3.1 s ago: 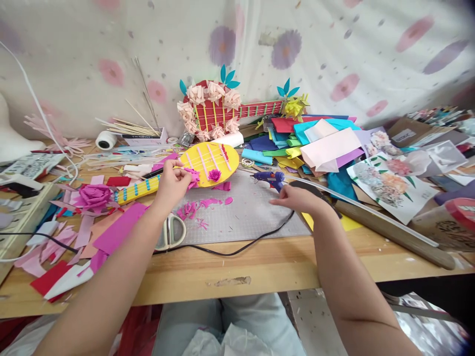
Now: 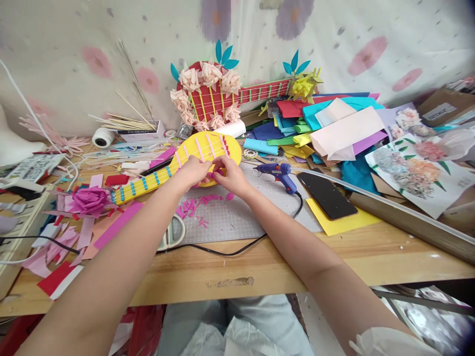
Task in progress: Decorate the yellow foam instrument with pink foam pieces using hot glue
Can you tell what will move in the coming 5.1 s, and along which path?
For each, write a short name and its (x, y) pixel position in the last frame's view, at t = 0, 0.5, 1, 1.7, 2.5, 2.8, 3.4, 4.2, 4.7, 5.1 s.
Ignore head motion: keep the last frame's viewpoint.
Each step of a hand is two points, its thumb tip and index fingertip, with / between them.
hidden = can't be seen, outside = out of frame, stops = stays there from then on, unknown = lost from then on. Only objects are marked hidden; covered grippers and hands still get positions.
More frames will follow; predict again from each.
blue hot glue gun: (280, 172) (280, 172) (280, 172) (280, 172) (280, 169) (280, 168) (253, 190) (250, 191) (252, 190) (279, 175)
small pink foam petal: (205, 200) (205, 200) (205, 200) (205, 200) (206, 198) (214, 196) (218, 198) stops
left hand: (215, 164)/(207, 165) (214, 166)/(209, 166) (214, 161)/(208, 162) (185, 156)/(182, 152) (209, 199)/(207, 199) (215, 195)/(212, 196) (219, 197)/(211, 191) (221, 198)/(211, 191) (222, 198)/(212, 191) (226, 198)/(216, 188)
right hand: (215, 173)/(212, 166) (215, 174)/(212, 167) (215, 173)/(212, 165) (255, 187)/(251, 187) unknown

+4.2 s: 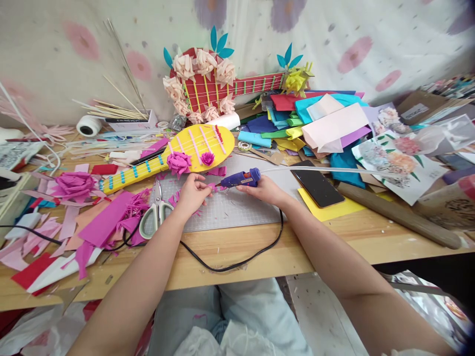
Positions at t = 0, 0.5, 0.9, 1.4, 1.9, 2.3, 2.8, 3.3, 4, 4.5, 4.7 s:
blue hot glue gun: (244, 179) (245, 178) (272, 163) stops
small pink foam petal: (212, 187) (213, 187) (215, 187) (214, 182) (204, 169) (206, 167) (210, 167) (213, 169) (215, 168) (206, 169) (207, 168)
left hand: (215, 187)/(204, 180) (215, 188)/(206, 180) (220, 186)/(209, 177) (218, 181)/(209, 183) (207, 171)/(192, 172) (207, 170)/(192, 174) (213, 168)/(198, 177) (216, 174)/(207, 183) (205, 165)/(208, 152) (206, 161)/(206, 148) (206, 161)/(206, 148)
right hand: (236, 188)/(239, 188) (237, 186)/(238, 184) (260, 170)/(264, 174) (262, 166)/(267, 169) (266, 168)/(274, 164) (264, 169)/(271, 165) (244, 184)/(252, 188) (211, 172)/(214, 176) (213, 169)/(217, 170) (205, 168)/(216, 167) (206, 169)/(216, 167)

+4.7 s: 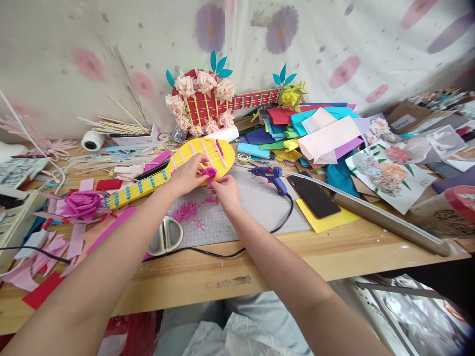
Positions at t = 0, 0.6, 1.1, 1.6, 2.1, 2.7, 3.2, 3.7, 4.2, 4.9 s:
left hand: (209, 176)/(208, 163) (206, 182)/(209, 165) (207, 180)/(209, 162) (209, 177)/(212, 161) (208, 175)/(213, 161) (200, 172)/(204, 152) (209, 181)/(212, 155) (212, 174)/(216, 151) (221, 194)/(220, 196) (207, 199)/(208, 199)
right hand: (209, 183)/(218, 181) (209, 180)/(218, 179) (215, 177)/(220, 176) (219, 182)/(218, 175) (219, 184)/(214, 171) (231, 184)/(223, 172) (241, 191)/(235, 189) (242, 192)/(237, 189) (243, 190)/(240, 192) (274, 177)/(283, 176)

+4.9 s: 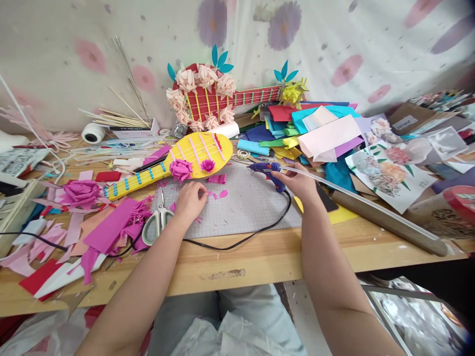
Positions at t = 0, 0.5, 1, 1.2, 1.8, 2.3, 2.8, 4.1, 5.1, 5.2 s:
blue hot glue gun: (269, 170) (275, 163) (241, 184) (241, 184) (240, 184) (253, 173) (262, 169) stops
small pink foam petal: (206, 192) (208, 189) (209, 190) (209, 191) (210, 192) (214, 193) (213, 189) (212, 176) (219, 175) (217, 174)
left hand: (204, 193)/(206, 193) (207, 191)/(201, 187) (211, 192)/(200, 187) (211, 191)/(200, 187) (212, 193)/(201, 188) (217, 193)/(209, 186) (216, 189)/(212, 188) (215, 178)/(211, 179) (208, 168)/(215, 150) (208, 167)/(214, 149)
right hand: (272, 173)/(281, 173) (261, 169)/(262, 175) (233, 191)/(239, 195) (233, 190)/(240, 195) (232, 191)/(241, 196) (245, 179)/(251, 189) (254, 174)/(261, 178) (213, 178)/(216, 181) (222, 178)/(223, 180) (220, 177)/(222, 179)

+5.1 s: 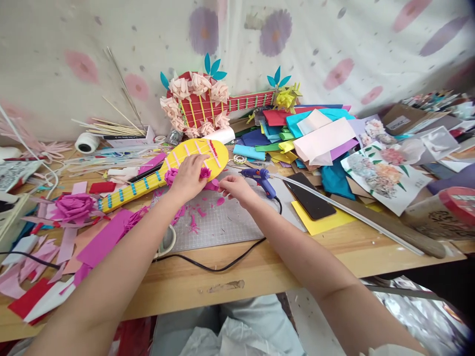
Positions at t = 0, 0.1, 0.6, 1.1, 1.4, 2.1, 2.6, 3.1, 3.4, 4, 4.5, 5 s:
left hand: (205, 176)/(211, 158) (205, 175)/(210, 157) (206, 176)/(206, 158) (205, 176)/(205, 159) (205, 177)/(204, 161) (205, 177)/(210, 159) (203, 178)/(210, 159) (205, 178)/(210, 158) (199, 181)/(209, 163) (219, 200)/(215, 200) (219, 202)/(218, 203) (221, 200)/(219, 201)
right hand: (219, 186)/(220, 188) (217, 185)/(219, 188) (212, 183)/(214, 185) (210, 183)/(212, 183) (209, 180)/(212, 183) (212, 172)/(215, 188) (211, 174)/(215, 184) (223, 177)/(220, 187) (244, 189)/(243, 199) (263, 191)/(266, 184) (254, 183)/(258, 184) (255, 182)/(260, 184)

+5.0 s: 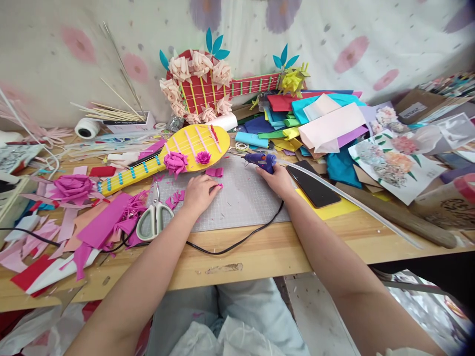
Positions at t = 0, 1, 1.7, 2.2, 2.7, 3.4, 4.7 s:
blue hot glue gun: (263, 160) (263, 162) (262, 164) (262, 164) (263, 166) (247, 177) (244, 177)
right hand: (256, 168)/(261, 172) (256, 170)/(260, 174) (255, 170)/(260, 175) (255, 170)/(259, 174) (253, 171)/(254, 177) (238, 184)/(242, 185) (236, 183)/(239, 185)

